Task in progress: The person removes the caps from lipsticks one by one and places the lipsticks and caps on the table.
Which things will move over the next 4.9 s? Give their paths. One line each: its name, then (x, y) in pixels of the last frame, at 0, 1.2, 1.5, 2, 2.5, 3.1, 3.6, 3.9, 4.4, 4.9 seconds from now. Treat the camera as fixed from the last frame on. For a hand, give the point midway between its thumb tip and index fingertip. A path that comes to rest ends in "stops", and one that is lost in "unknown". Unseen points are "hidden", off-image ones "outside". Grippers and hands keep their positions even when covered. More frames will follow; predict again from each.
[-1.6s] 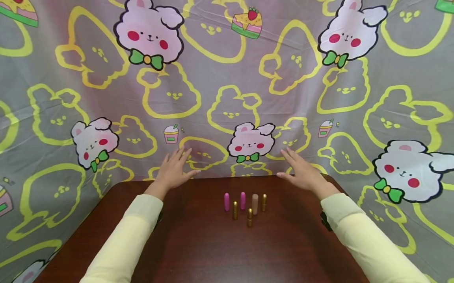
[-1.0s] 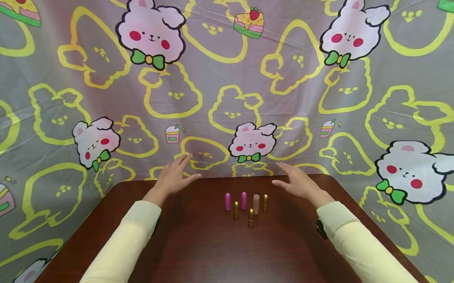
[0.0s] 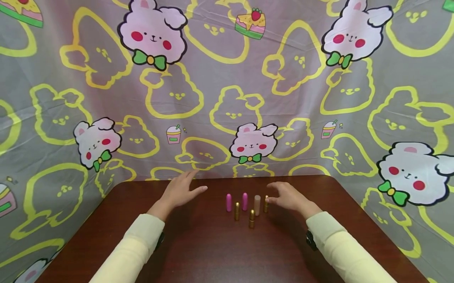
gold lipstick body: (266, 208) (266, 208) (266, 208) (266, 194) (261, 184) (251, 176) (245, 172) (241, 170) (237, 169) (235, 170)
gold lipstick cap: (267, 200) (267, 199) (267, 198) (270, 187) (269, 179) (262, 172) (257, 169) (254, 168) (250, 168) (247, 169)
left hand: (202, 179) (210, 192) (211, 194) (212, 189) (215, 184) (216, 179) (222, 176) (224, 174) (230, 172) (234, 172)
right hand: (267, 194) (266, 202) (267, 201) (270, 190) (269, 180) (262, 173) (257, 169) (254, 169) (250, 168) (247, 168)

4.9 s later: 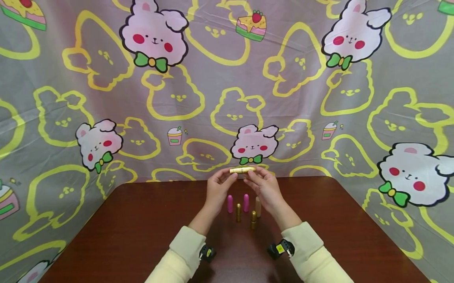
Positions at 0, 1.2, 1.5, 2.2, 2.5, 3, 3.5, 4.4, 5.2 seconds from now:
gold lipstick body: (236, 171) (234, 172) (228, 171) (220, 171) (214, 172) (203, 172) (192, 174) (176, 180) (164, 184)
gold lipstick cap: (248, 170) (246, 171) (254, 168) (263, 167) (270, 168) (283, 169) (299, 170) (317, 178) (324, 182)
left hand: (235, 173) (236, 173) (229, 172) (220, 173) (214, 173) (204, 171) (192, 174) (177, 180) (164, 183)
right hand: (248, 170) (246, 171) (253, 168) (262, 168) (269, 168) (283, 169) (299, 171) (316, 177) (326, 182)

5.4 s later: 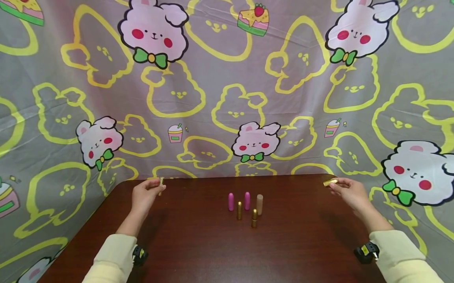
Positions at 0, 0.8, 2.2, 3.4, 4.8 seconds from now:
gold lipstick body: (161, 185) (154, 194) (148, 202) (147, 205) (146, 206)
gold lipstick cap: (329, 182) (335, 193) (336, 204) (337, 205) hidden
left hand: (161, 183) (153, 195) (146, 203) (145, 208) (145, 208)
right hand: (331, 183) (335, 196) (337, 208) (337, 210) (309, 195)

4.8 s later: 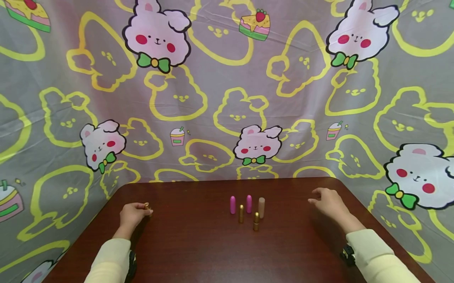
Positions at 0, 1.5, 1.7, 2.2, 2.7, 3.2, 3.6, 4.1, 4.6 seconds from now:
beige lipstick body: (261, 214) (261, 214) (261, 215) (261, 214) (261, 210) (263, 200) (260, 195) (255, 189) (251, 184)
beige lipstick cap: (262, 203) (262, 203) (261, 203) (262, 202) (264, 199) (267, 191) (267, 186) (265, 181) (263, 178)
left hand: (147, 211) (147, 212) (147, 212) (147, 211) (147, 212) (146, 211) (143, 203) (153, 189) (174, 182)
right hand: (311, 198) (262, 205) (261, 206) (261, 206) (263, 201) (266, 194) (267, 188) (266, 182) (264, 178)

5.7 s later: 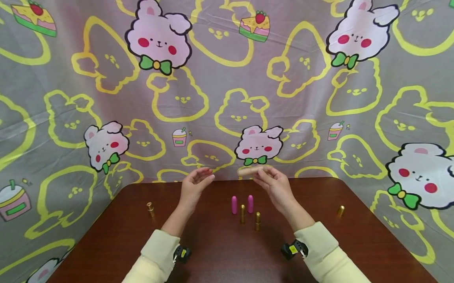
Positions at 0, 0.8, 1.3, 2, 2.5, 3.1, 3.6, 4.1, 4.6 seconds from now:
beige lipstick body: (243, 172) (233, 169) (231, 170) (229, 171) (228, 172) (229, 173) (229, 174) (229, 173) (214, 173)
beige lipstick cap: (256, 169) (247, 168) (244, 169) (243, 169) (242, 170) (242, 171) (243, 173) (251, 170) (277, 165)
left hand: (211, 174) (230, 172) (234, 171) (233, 171) (231, 172) (231, 173) (231, 174) (226, 175) (211, 174)
right hand: (258, 170) (249, 168) (246, 170) (244, 170) (243, 170) (244, 171) (243, 171) (253, 168) (278, 164)

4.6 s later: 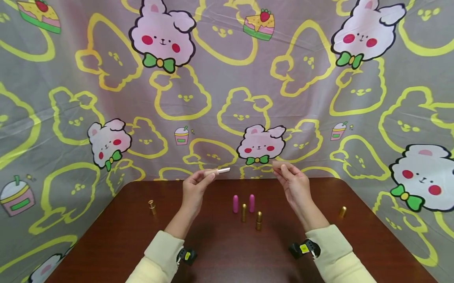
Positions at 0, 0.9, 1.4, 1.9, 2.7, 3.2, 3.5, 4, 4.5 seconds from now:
beige lipstick body: (216, 172) (191, 173) (178, 175) (167, 175) (152, 182) (144, 187) (139, 189) (135, 194) (134, 199)
beige lipstick cap: (279, 164) (299, 168) (310, 170) (318, 172) (322, 180) (322, 186) (320, 189) (322, 194) (324, 198)
left hand: (213, 173) (187, 173) (176, 174) (166, 177) (151, 181) (144, 186) (139, 189) (135, 193) (132, 197)
right hand: (281, 164) (299, 167) (310, 170) (316, 170) (324, 178) (325, 186) (320, 190) (322, 197) (325, 202)

